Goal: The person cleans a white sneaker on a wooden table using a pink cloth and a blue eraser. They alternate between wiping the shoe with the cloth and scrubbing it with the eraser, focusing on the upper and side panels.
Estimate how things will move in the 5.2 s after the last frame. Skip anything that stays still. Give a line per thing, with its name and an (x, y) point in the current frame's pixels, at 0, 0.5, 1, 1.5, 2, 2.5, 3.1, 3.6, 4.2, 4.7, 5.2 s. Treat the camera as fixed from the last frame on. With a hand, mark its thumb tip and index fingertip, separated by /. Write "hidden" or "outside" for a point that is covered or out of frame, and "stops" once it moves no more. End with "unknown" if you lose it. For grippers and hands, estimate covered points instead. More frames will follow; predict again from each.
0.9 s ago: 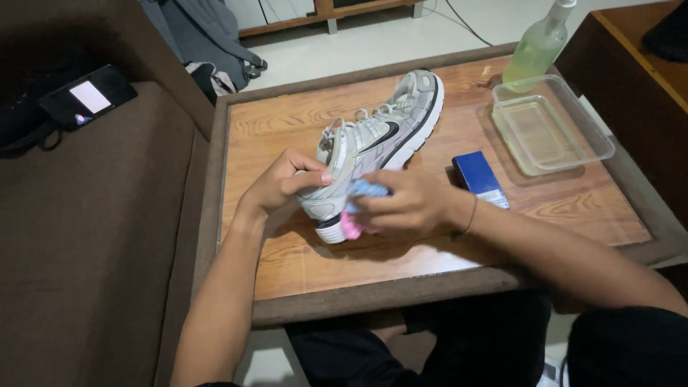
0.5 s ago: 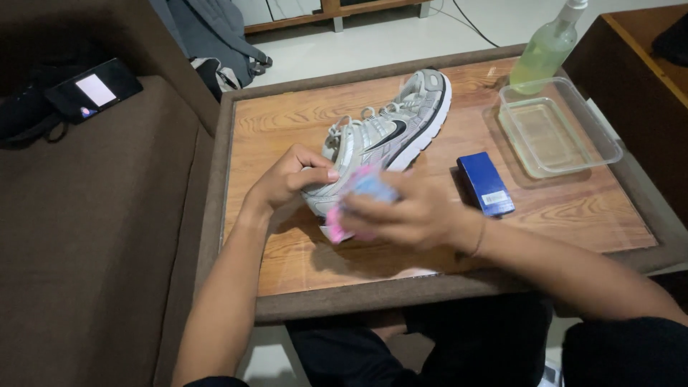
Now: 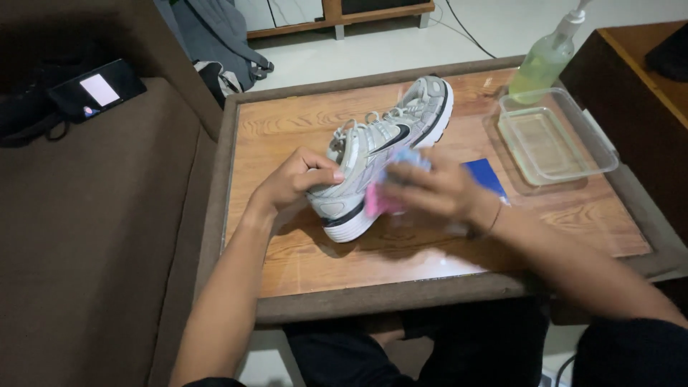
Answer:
pink and blue cloth: (392, 183) (403, 163) (391, 167) (388, 172) (393, 169) (422, 137) (400, 171) (395, 191) (366, 204) (442, 114) (433, 96)
left hand: (346, 180)/(340, 192) (348, 177)/(342, 189) (342, 170)/(337, 182) (342, 175)/(337, 188) (345, 172)/(339, 185) (342, 175)/(334, 187) (343, 173)/(339, 186) (341, 175)/(330, 189) (344, 177)/(330, 192) (343, 174)/(338, 187) (344, 176)/(323, 190)
right hand: (394, 202)/(382, 192) (402, 176)/(403, 176) (392, 185)/(392, 183) (382, 183)/(386, 185) (380, 193)/(383, 190) (403, 158)/(413, 151) (380, 186)/(387, 180) (376, 205)/(382, 199) (363, 233)/(357, 228) (422, 124)/(427, 120) (421, 109)/(424, 98)

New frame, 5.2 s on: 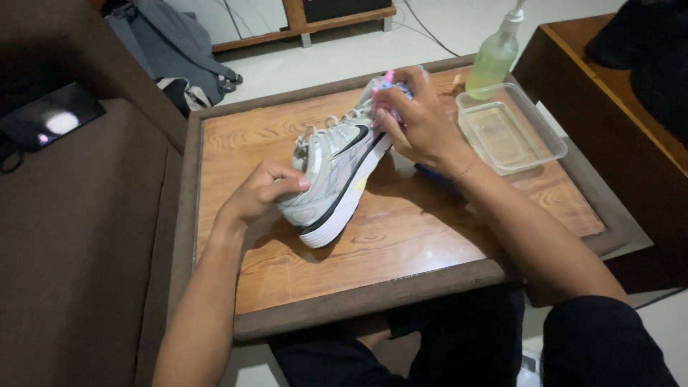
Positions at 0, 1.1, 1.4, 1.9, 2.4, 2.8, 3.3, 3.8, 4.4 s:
pink and blue cloth: (389, 99) (321, 218) (352, 199) (405, 111) (422, 122) (420, 121) (435, 111) stops
blue eraser block: (436, 175) (436, 175) (436, 175) (436, 175) (436, 175) (436, 175) (436, 175) (518, 95) (516, 110)
left hand: (310, 184)/(290, 201) (309, 188)/(294, 204) (312, 184)/(297, 202) (309, 183)/(298, 201) (307, 182)/(302, 201) (308, 185)/(307, 197) (309, 184)/(310, 195) (310, 185)/(284, 201) (307, 187)/(287, 206)
right hand: (378, 112)/(380, 102) (322, 257)/(323, 243) (343, 211)/(351, 203) (400, 103)/(402, 103) (418, 119)/(411, 91) (418, 122)/(409, 111) (422, 176)/(433, 148) (494, 115)/(496, 88) (497, 126)/(494, 108)

